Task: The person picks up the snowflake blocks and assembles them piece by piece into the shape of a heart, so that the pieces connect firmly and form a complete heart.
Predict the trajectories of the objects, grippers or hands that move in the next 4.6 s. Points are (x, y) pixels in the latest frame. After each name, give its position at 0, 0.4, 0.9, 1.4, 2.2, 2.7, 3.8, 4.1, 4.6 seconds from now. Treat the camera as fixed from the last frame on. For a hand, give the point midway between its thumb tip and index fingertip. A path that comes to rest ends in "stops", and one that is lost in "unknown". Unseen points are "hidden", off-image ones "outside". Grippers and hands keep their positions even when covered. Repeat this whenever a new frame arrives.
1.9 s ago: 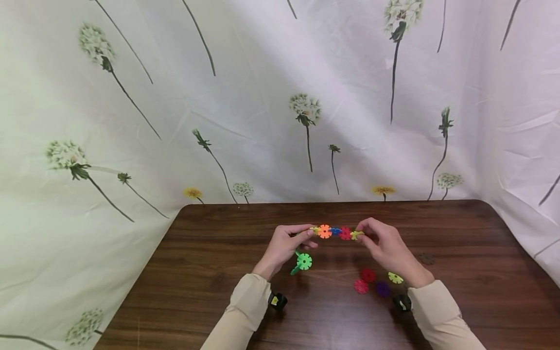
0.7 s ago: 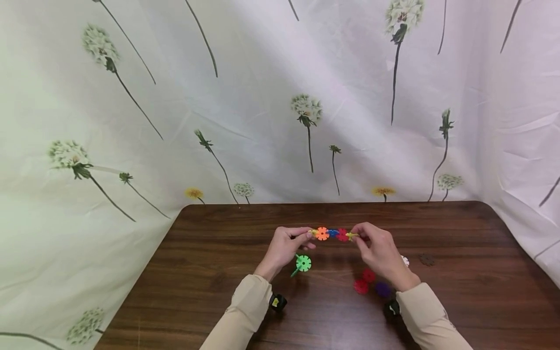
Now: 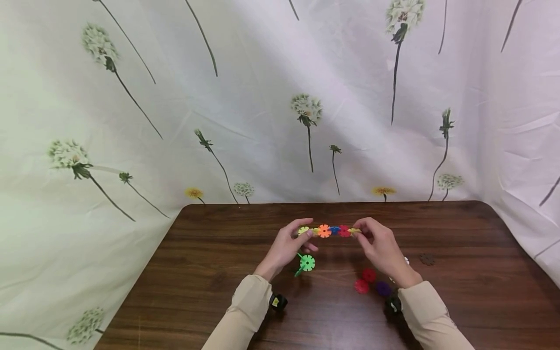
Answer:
multicolored snowflake block chain: (305, 232) (305, 232) (295, 232) (296, 234) (293, 224) (290, 224) (291, 224) (293, 224) (295, 225)
red snowflake block: (369, 276) (369, 276) (369, 276) (368, 273) (337, 254) (328, 258) (327, 251) stops
left hand: (302, 225) (300, 228) (291, 227) (292, 227) (287, 217) (285, 216) (285, 215) (291, 217) (293, 218)
right hand: (342, 232) (342, 230) (348, 254) (357, 276) (326, 252) (317, 256) (318, 247) stops

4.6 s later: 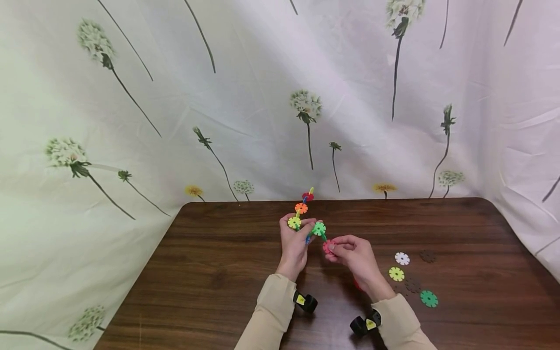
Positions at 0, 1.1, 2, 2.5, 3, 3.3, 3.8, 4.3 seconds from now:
red snowflake block: (329, 248) (327, 249) (324, 248) (321, 253) (322, 254) (318, 255) (315, 258) (317, 261)
right hand: (319, 244) (317, 246) (314, 244) (313, 249) (319, 246) (346, 242) (384, 268) (383, 272)

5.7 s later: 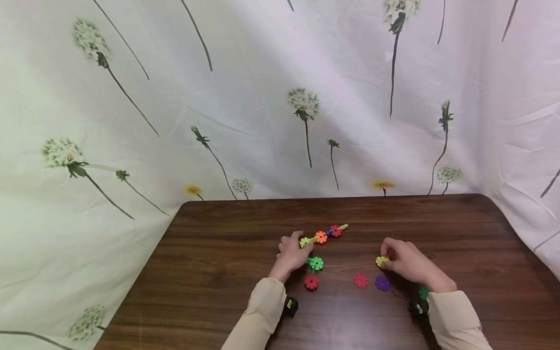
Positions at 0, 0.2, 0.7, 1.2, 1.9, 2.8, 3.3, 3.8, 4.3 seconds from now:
yellow snowflake block: (382, 262) (368, 259) (333, 281) (325, 282) (321, 283) stops
left hand: (296, 238) (289, 245) (295, 282) (300, 285) (301, 284) (302, 279) stops
right hand: (371, 260) (359, 257) (324, 281) (316, 283) (313, 285) (311, 280) (310, 280) (350, 252) (388, 253)

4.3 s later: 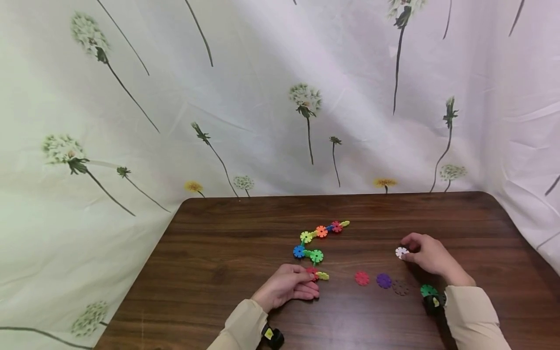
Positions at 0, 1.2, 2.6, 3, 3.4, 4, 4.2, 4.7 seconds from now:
white snowflake block: (402, 253) (400, 253) (335, 278) (334, 277) (331, 277) stops
right hand: (390, 251) (389, 255) (325, 275) (324, 274) (322, 276) (319, 275) stops

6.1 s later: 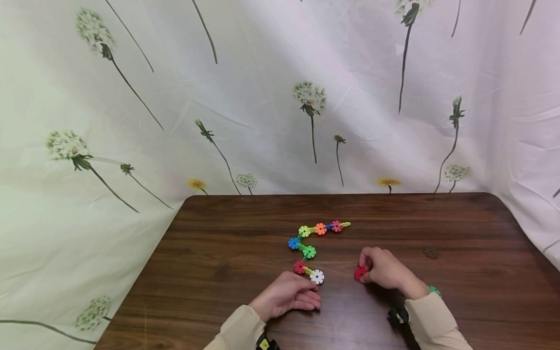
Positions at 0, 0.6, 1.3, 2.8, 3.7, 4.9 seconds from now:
red snowflake block: (361, 273) (337, 269) (330, 270) stops
right hand: (350, 275) (328, 268) (320, 270) (314, 274) (313, 274) (379, 259)

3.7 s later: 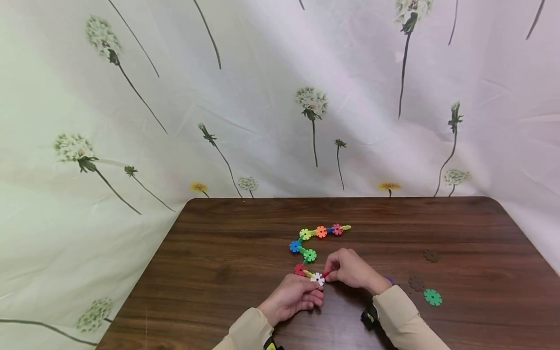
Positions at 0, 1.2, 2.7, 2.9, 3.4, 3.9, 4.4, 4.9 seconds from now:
purple snowflake block: (389, 281) (389, 281) (387, 281) (387, 278) (379, 272) (365, 252) (347, 262) (341, 269)
right hand: (314, 277) (379, 261) (376, 282) (375, 280) (369, 270) (355, 252) (338, 261) (332, 265)

